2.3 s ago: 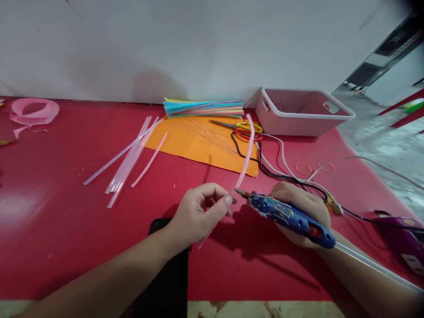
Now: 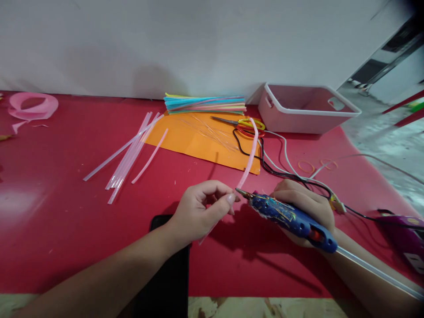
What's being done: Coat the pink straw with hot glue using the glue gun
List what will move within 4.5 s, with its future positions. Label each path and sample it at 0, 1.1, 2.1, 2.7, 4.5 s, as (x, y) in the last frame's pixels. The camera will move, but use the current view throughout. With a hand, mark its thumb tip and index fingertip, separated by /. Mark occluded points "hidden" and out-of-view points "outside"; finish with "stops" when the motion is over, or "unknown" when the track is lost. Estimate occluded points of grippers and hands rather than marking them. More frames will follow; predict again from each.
bent pink straw: (241, 182) (228, 182) (219, 185) (221, 187) (241, 175)
blue hot glue gun: (290, 217) hidden (280, 226) (274, 229) hidden
left hand: (235, 198)/(235, 203) (229, 184)/(230, 187) (222, 174)/(221, 181) (224, 179)/(223, 188) (245, 158)/(233, 165)

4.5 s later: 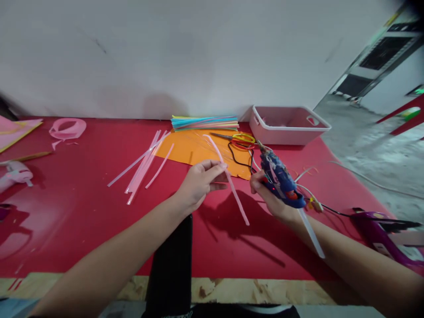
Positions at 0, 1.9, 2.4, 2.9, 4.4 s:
bent pink straw: (229, 177) (242, 150) (234, 102) (222, 109) (226, 103)
blue hot glue gun: hidden (279, 172) (325, 97) (313, 104) (292, 133)
left hand: (230, 164)/(223, 170) (260, 151)/(247, 160) (245, 75)/(231, 82) (224, 94)/(219, 108) (233, 96)/(228, 111)

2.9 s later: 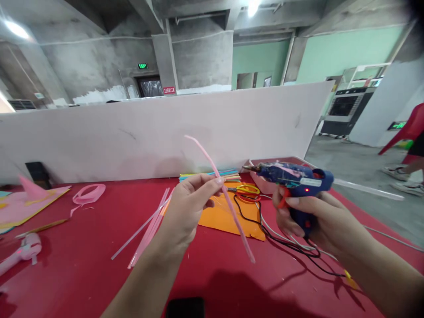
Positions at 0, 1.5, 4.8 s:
bent pink straw: (224, 188) (226, 188) (230, 174)
blue hot glue gun: (295, 182) (290, 199) hidden
left hand: (224, 178)/(221, 187) (230, 183)/(228, 194) (245, 194)/(242, 204)
right hand: (283, 202)/(281, 205) (294, 218)/(294, 215) unknown

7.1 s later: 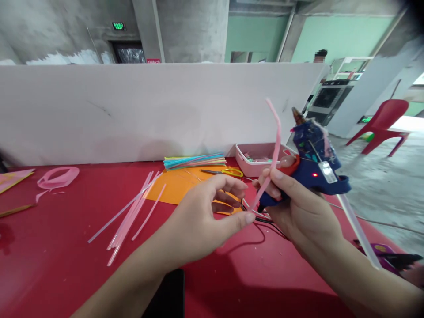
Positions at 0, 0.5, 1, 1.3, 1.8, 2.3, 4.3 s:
bent pink straw: (273, 168) (284, 165) (240, 178) (236, 168) (243, 167) (244, 168) (250, 168)
blue hot glue gun: (314, 162) (328, 161) (322, 197) (298, 204) (299, 208) (302, 206) (361, 170)
left hand: (260, 214)/(248, 196) (257, 206)/(244, 206) (244, 185)/(233, 170) (237, 179)/(221, 153) (240, 185)/(225, 152) (240, 190)/(230, 153) (233, 202)/(239, 165)
right hand: (268, 170)/(278, 168) (279, 167)/(284, 170) (265, 189)/(279, 189) (262, 197)/(264, 190) (272, 199)/(267, 193) (269, 199)/(268, 191) (284, 168)/(297, 175)

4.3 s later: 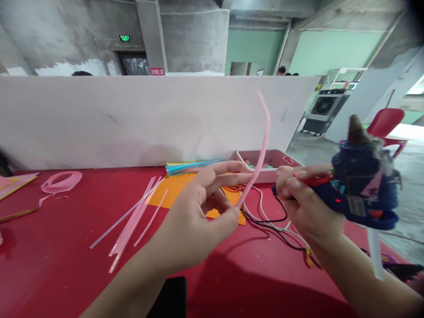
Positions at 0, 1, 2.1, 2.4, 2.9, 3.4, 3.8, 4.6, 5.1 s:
bent pink straw: (254, 177) (283, 177) (240, 172) (246, 176) (241, 184) (242, 184) (241, 187) (241, 193) (242, 194)
blue hot glue gun: (359, 181) (345, 180) (315, 204) (308, 210) (309, 207) (312, 205) (312, 204) (315, 200) (315, 199)
left hand: (239, 209)/(244, 174) (254, 229)/(255, 198) (245, 196)/(222, 167) (247, 207)/(226, 163) (248, 208)/(229, 160) (251, 202)/(229, 162) (250, 208)/(229, 163) (255, 206)/(233, 164) (254, 209)/(232, 163)
right hand: (286, 177)/(299, 184) (271, 188)/(298, 185) unknown

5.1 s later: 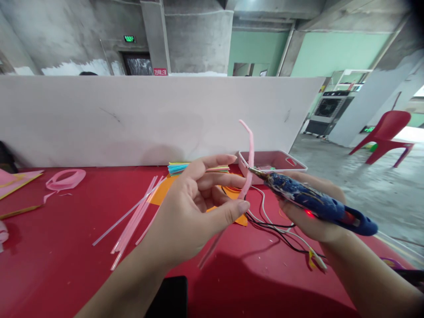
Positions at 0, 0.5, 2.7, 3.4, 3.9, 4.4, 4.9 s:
bent pink straw: (242, 193) (242, 194) (257, 192) (230, 263) (222, 260) (227, 259) (225, 262)
blue hot glue gun: (315, 201) (313, 200) hidden (257, 235) (276, 239) (273, 275) (270, 274)
left hand: (254, 209)/(234, 164) (254, 207)/(234, 163) (263, 213)/(245, 179) (236, 253)/(231, 249) (230, 260)/(221, 246) (230, 269)/(225, 248) (229, 266)/(224, 245)

